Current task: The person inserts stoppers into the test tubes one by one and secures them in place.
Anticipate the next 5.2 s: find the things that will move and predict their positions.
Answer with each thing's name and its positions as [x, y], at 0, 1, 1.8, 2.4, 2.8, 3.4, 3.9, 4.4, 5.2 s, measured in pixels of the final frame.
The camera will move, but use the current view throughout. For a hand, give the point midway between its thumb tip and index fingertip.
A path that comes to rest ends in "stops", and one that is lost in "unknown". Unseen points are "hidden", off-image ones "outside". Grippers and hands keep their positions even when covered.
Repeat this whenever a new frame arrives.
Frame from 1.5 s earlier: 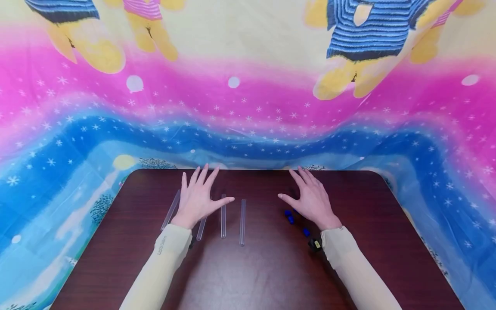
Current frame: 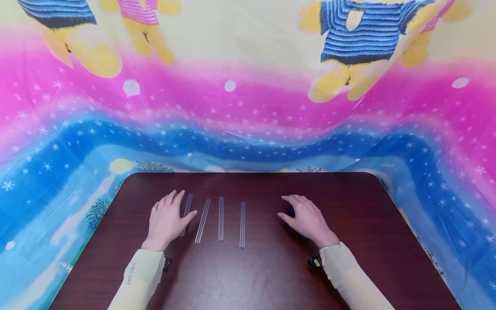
clear test tube: [169, 213] [169, 213] [170, 213] [169, 213] [170, 207] [178, 197] [189, 193] [201, 191] [216, 190]
blue stopper: hidden [285, 215] [284, 214] [283, 209] [285, 207] [286, 204] [285, 201] [286, 198] [286, 194]
left hand: [191, 202] [185, 209] [173, 210] [167, 216] [165, 212] [179, 198] [190, 194] [204, 191] [220, 190]
right hand: [283, 207] [282, 216] [284, 216] [284, 210] [285, 209] [287, 206] [286, 203] [286, 200] [286, 195]

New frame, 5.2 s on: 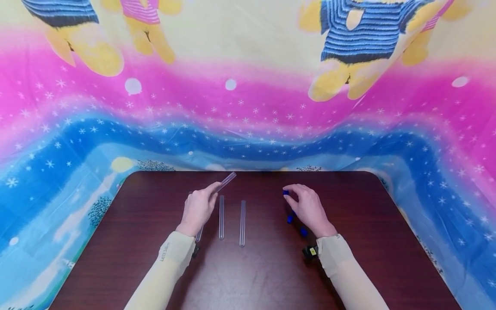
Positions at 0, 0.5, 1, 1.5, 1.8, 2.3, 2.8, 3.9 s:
clear test tube: [217, 189] [223, 191] [228, 192] [232, 193] [235, 194] [241, 197] [244, 198] [248, 200]
blue stopper: [286, 192] [285, 189] [283, 185] [281, 185] [279, 184] [276, 187] [273, 187] [270, 189]
left hand: [221, 189] [227, 190] [232, 191] [235, 193] [238, 195] [243, 197] [246, 199] [251, 201]
right hand: [286, 194] [285, 191] [283, 187] [281, 186] [279, 186] [277, 188] [274, 189] [271, 190]

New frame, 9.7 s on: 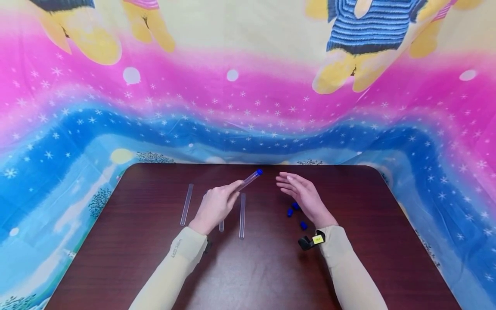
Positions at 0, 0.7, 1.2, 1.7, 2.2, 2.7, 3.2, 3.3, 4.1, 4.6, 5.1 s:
clear test tube: [242, 185] [236, 185] [230, 185] [218, 183] [207, 182] [198, 180] [192, 180] [191, 181] [178, 187] [175, 190] [170, 193]
blue stopper: [259, 172] [252, 169] [244, 167] [231, 165] [219, 163] [208, 160] [202, 161] [199, 161] [185, 167] [182, 171] [177, 175]
left hand: [244, 188] [238, 188] [232, 187] [221, 187] [209, 185] [199, 184] [193, 184] [191, 184] [179, 190] [176, 193] [170, 194]
right hand: [287, 175] [293, 177] [296, 178] [297, 178] [299, 179] [298, 181] [302, 182] [302, 183] [305, 188] [309, 189] [309, 194]

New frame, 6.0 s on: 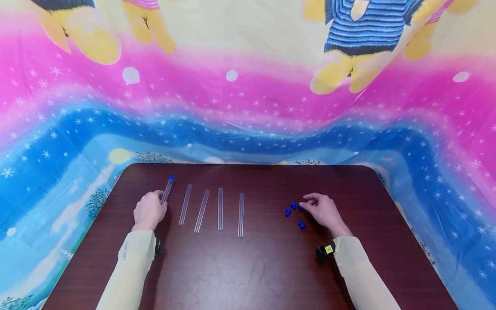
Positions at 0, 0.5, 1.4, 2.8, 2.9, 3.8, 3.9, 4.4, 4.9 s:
clear test tube: [185, 204] [185, 204] [185, 204] [185, 204] [185, 204] [185, 204] [185, 204] [181, 196] [181, 190]
blue stopper: [300, 208] [300, 208] [299, 207] [305, 199] stops
left hand: [165, 198] [164, 199] [168, 194] [182, 195] [183, 196] [186, 206] [185, 205] [182, 199] [181, 193]

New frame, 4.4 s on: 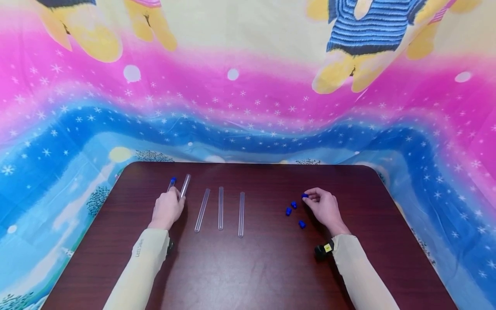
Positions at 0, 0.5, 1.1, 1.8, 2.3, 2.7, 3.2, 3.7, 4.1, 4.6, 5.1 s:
clear test tube: [182, 195] [182, 189] [184, 184] [191, 181] [196, 181] [201, 181] [211, 182] [218, 184] [221, 187] [227, 188] [231, 190]
blue stopper: [305, 195] [306, 196] [306, 194] [306, 193] [305, 192] [303, 192] [301, 191] [298, 187] [297, 186] stops
left hand: [183, 197] [181, 191] [185, 187] [192, 184] [198, 183] [202, 183] [212, 185] [219, 187] [223, 189] [227, 191] [232, 193]
right hand: [307, 197] [308, 197] [308, 196] [307, 194] [309, 193] [307, 196] [305, 193] [302, 189] [301, 188] [299, 187] [297, 185]

